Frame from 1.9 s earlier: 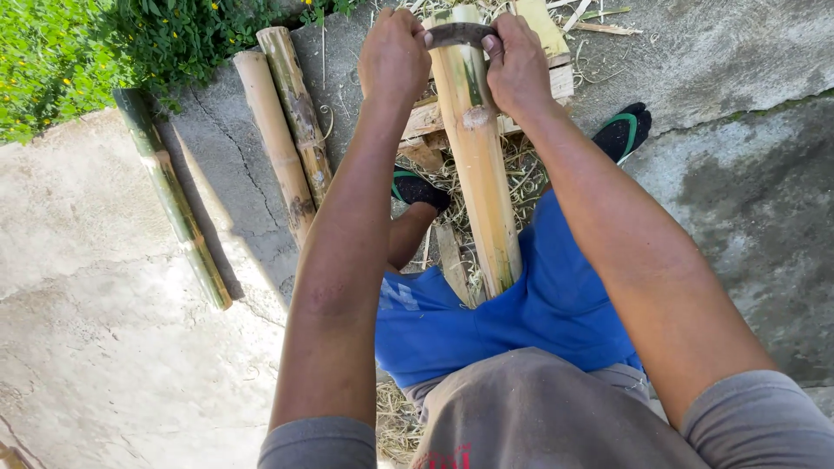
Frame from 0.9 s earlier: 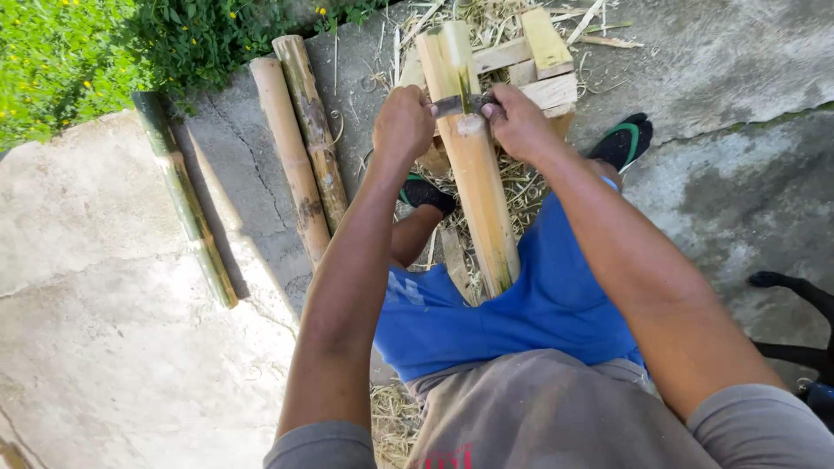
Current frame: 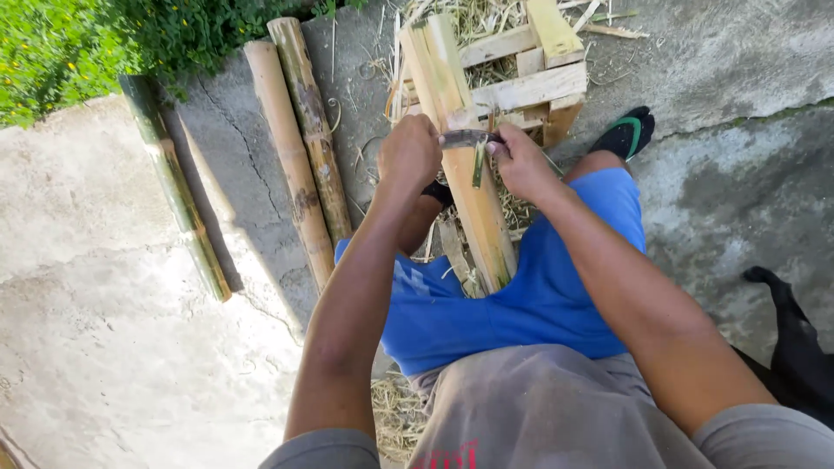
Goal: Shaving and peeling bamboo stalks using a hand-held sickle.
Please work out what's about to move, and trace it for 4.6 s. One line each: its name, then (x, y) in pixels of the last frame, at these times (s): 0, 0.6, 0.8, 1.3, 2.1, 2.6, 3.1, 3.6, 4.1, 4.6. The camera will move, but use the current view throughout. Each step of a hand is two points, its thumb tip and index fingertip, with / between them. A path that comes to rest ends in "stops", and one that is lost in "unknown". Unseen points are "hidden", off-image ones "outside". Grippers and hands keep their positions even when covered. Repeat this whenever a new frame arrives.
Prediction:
curved metal sickle: (477, 137) (446, 15) (439, 5) (458, 102) (460, 81) outside (463, 131) (462, 87) (460, 82) (465, 115)
left hand: (437, 138)/(430, 140) (396, 22)/(386, 26) (393, 16)/(384, 22) (416, 114)/(411, 115) (417, 101)/(413, 107) (388, 19)/(383, 28) (422, 148)/(419, 153) (414, 105)/(414, 111) (412, 96)/(409, 100) (418, 119)/(416, 123)
right hand: (488, 144)/(492, 141) (454, 19)/(461, 13) (453, 10)/outside (473, 99)/(482, 95) (475, 83)/(486, 77) outside (476, 134)/(482, 127) (487, 99)/(487, 94) (483, 89)/(481, 83) (484, 117)/(489, 114)

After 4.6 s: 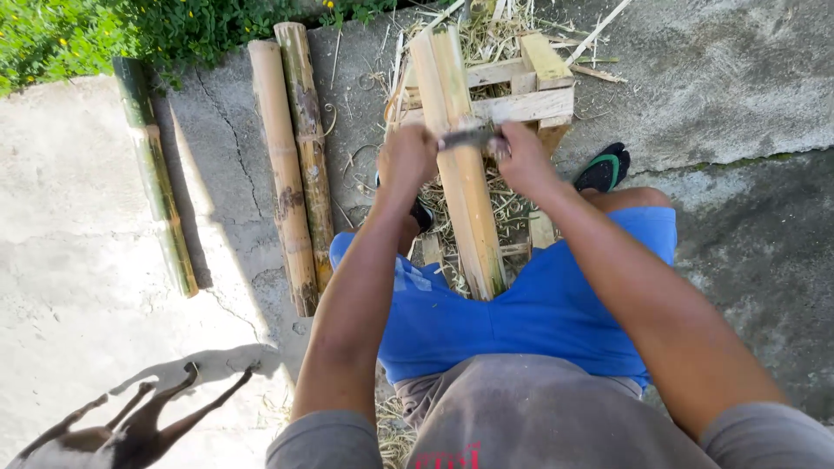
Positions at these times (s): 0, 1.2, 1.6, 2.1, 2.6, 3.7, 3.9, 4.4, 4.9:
curved metal sickle: (480, 135) (480, 138) (485, 171) (490, 194) (557, 123) (516, 38) (519, 69) (527, 108) (526, 75)
partly peeled thick bamboo stalk: (467, 193) (467, 193) (467, 193) (467, 193) (466, 191) (498, 189) stops
left hand: (434, 133)/(431, 136) (430, 132)/(427, 137) (443, 171)/(436, 174) (451, 211)/(445, 215) (490, 180)/(428, 162) (466, 46)/(463, 42) (468, 70)/(466, 74) (476, 104)/(475, 111) (470, 97)/(474, 103)
right hand: (496, 139)/(501, 137) (492, 141)/(500, 141) (497, 168)/(503, 162) (504, 203)/(509, 200) (563, 158)/(558, 165) (531, 44)/(541, 42) (536, 74)/(545, 76) (544, 111)/(551, 108) (540, 94)/(551, 95)

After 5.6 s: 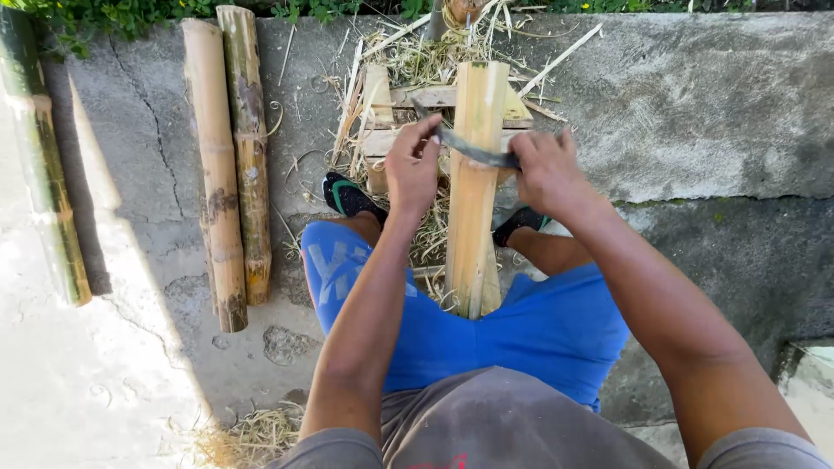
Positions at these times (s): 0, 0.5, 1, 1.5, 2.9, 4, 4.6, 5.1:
curved metal sickle: (495, 159) (504, 103) (502, 106) (507, 80) (506, 51) (503, 94) (492, 111) (559, 87)
partly peeled thick bamboo stalk: (470, 215) (470, 215) (470, 215) (470, 215) (470, 215) (470, 215) (470, 215) (469, 191)
left hand: (443, 137)/(443, 122) (443, 81)/(448, 81) (444, 76)/(450, 79) (445, 55)/(450, 58) (442, 44)/(447, 46) (445, 77)/(448, 80) (439, 83)/(435, 89) (493, 83)/(462, 30)
right hand: (524, 164)/(517, 150) (537, 92)/(531, 82) (534, 95)/(528, 89) (540, 70)/(534, 66) (542, 36)/(534, 34) (531, 72)/(529, 67) (521, 108)/(516, 98) (573, 94)/(578, 91)

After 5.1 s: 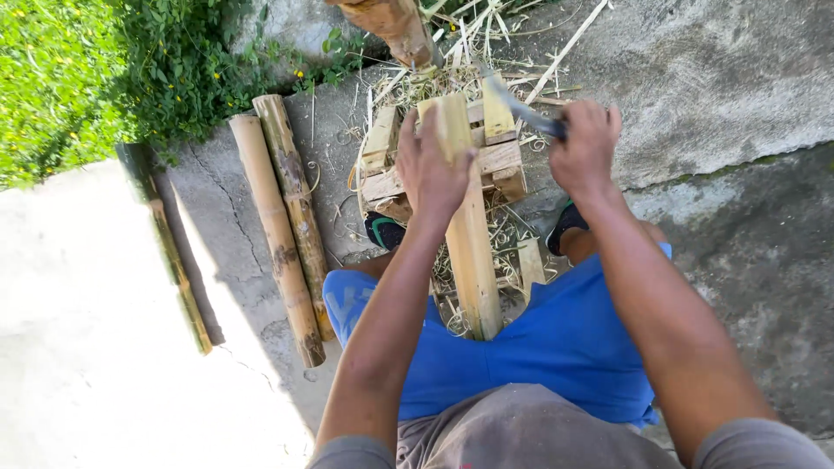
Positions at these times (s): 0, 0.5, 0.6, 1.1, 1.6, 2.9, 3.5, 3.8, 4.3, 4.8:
curved metal sickle: (537, 121) (568, 178) (575, 177) (553, 195) (555, 194) (498, 305) (471, 184) (487, 278) (474, 195) (496, 305)
partly peeled thick bamboo stalk: (468, 240) (469, 231) (469, 229) (475, 221) (475, 225) (477, 218) stops
right hand: (554, 125)/(557, 121) (570, 197)/(579, 192) (571, 201)/(578, 195) (543, 239)/(550, 235) (550, 242)/(557, 236) (510, 301)/(522, 301) (482, 195)/(494, 197) (495, 285)/(508, 285) (488, 202)/(503, 207) (508, 303)/(517, 303)

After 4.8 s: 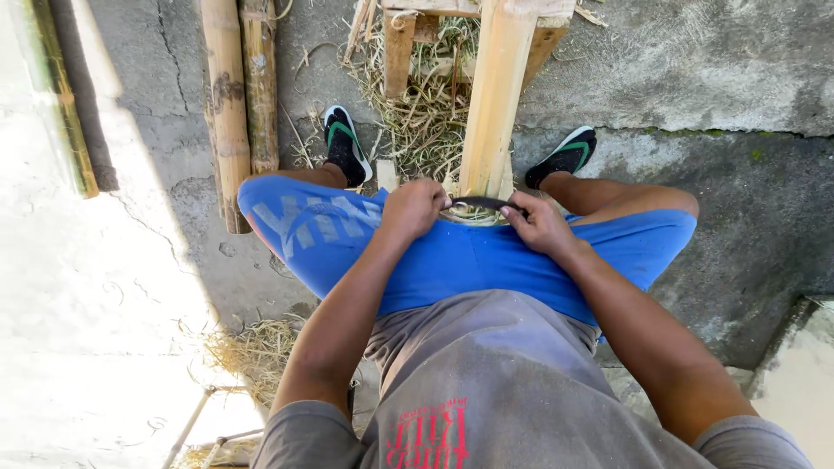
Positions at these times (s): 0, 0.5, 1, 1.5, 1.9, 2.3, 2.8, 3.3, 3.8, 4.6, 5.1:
curved metal sickle: (493, 203) (528, 43) (514, 192) (667, 83) (743, 29) outside outside outside outside (611, 82) (615, 93)
partly peeled thick bamboo stalk: (495, 96) (495, 96) (495, 96) (491, 90) (409, 40) (271, 30) (334, 140) (370, 135) outside (469, 163) (475, 225)
left hand: (445, 189)/(441, 193) (488, 30)/(475, 34) (474, 204)/(467, 201) (473, 139)/(510, 116) (410, 121)/(428, 103) (291, 84)/(327, 40) (319, 194)/(302, 140) (388, 193)/(360, 178) outside (489, 228)/(452, 206) (487, 278)/(448, 248)
right hand: (508, 202)/(515, 205) (544, 57)/(548, 64) (529, 199)/(529, 203) (652, 111)/(633, 119) (723, 60)/(701, 68) outside outside outside (718, 10)/(695, 30) (620, 109)/(607, 122) (617, 114)/(605, 125)

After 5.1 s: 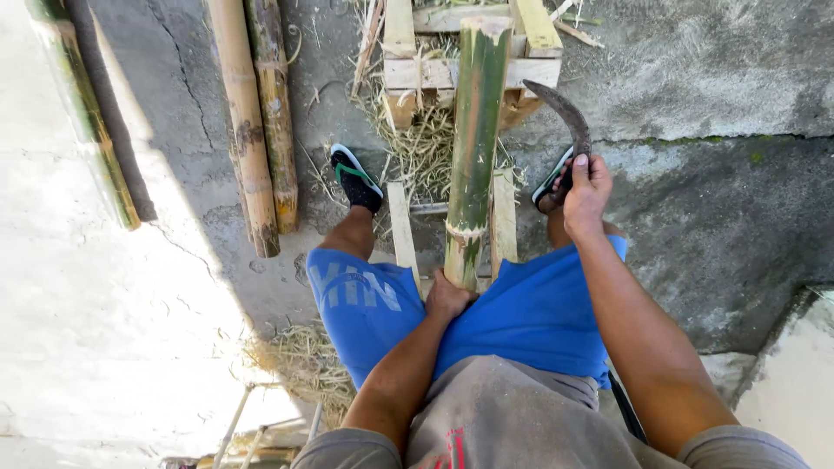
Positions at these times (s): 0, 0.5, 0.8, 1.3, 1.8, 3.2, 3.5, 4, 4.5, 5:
curved metal sickle: (579, 130) (601, 97) (597, 79) (581, 68) (522, 73) outside (513, 34) (493, 173) (490, 215) (479, 250)
partly peeled thick bamboo stalk: (464, 242) (469, 207) (478, 189) (477, 167) (480, 179) stops
left hand: (475, 290)/(442, 262) (487, 248)/(449, 213) (496, 248)/(452, 211) (492, 246)/(449, 196) (443, 91)/(427, 66) outside (477, 32)/(472, 38) (462, 169)/(463, 163) (455, 210)/(457, 206) (446, 242)/(447, 241)
right hand: (581, 150)/(571, 158) (602, 114)/(588, 123) (595, 104)/(582, 113) (579, 87)/(569, 97) (553, 95)/(554, 106) outside (522, 42)/(540, 54) (506, 175)/(518, 180) (500, 221)/(513, 228) (492, 251)/(502, 255)

